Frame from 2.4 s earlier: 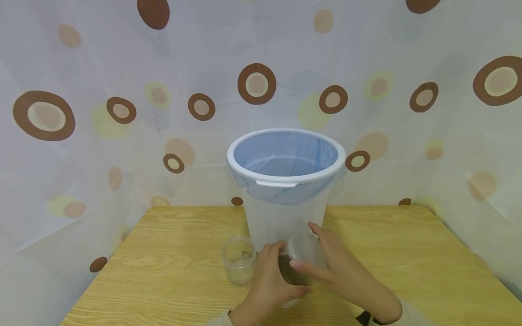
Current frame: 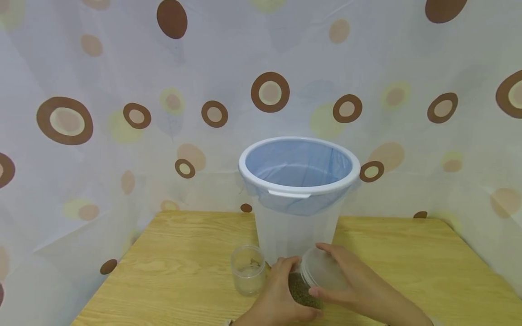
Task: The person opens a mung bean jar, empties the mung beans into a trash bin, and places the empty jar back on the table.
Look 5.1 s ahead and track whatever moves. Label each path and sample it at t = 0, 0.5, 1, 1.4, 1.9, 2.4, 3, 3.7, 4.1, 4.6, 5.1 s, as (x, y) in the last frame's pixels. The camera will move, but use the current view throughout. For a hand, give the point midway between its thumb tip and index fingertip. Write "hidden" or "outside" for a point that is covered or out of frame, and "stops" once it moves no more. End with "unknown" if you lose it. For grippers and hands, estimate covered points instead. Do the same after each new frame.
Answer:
clear plastic mung bean jar: (309, 284) (310, 284) (309, 286) (311, 285) (312, 286) (311, 285) (303, 282) (296, 281) stops
translucent plastic jar lid: (325, 270) (325, 270) (325, 272) (325, 272) (329, 273) (332, 266) (347, 261) (353, 261) (355, 269) (353, 274) (348, 271)
left hand: (317, 281) (318, 280) (317, 281) (319, 282) (322, 285) (318, 282) (308, 277) (301, 276) stops
right hand: (319, 262) (317, 263) (318, 266) (320, 262) (320, 266) (323, 258) (343, 247) (353, 249) (355, 258) (354, 265) (353, 265)

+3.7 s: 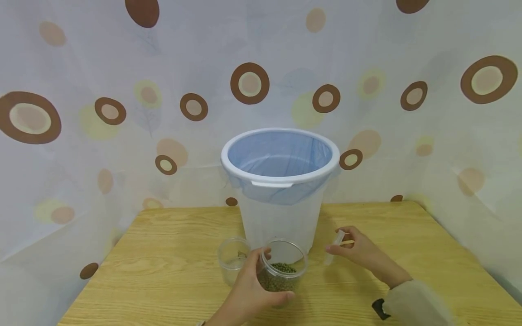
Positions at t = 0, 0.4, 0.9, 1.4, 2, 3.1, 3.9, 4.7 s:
clear plastic mung bean jar: (282, 269) (282, 268) (282, 269) (283, 272) (282, 272) (277, 272) (232, 236) (214, 168)
translucent plastic jar lid: (335, 246) (337, 253) (335, 258) stops
left hand: (286, 264) (287, 264) (288, 265) (287, 267) (287, 267) (283, 266) (240, 231) (224, 167)
right hand: (335, 235) (337, 243) (337, 250) (336, 250) (336, 252) (336, 145) stops

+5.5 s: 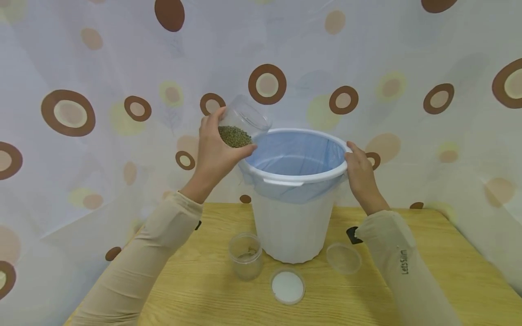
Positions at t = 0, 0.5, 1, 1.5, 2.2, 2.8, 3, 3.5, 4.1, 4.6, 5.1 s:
clear plastic mung bean jar: (241, 125) (254, 121) (264, 125) (267, 129) stops
left hand: (249, 129) (261, 124) (271, 126) (274, 130) stops

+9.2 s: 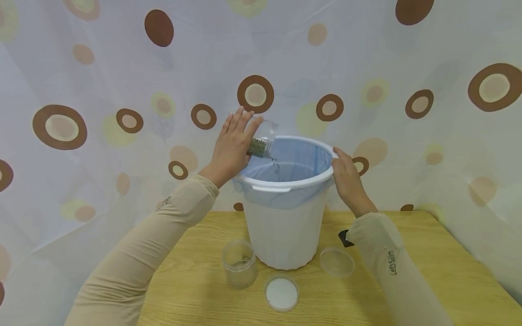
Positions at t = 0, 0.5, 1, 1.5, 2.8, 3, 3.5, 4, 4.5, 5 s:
clear plastic mung bean jar: (255, 136) (256, 136) (256, 137) (256, 138) (260, 141) stops

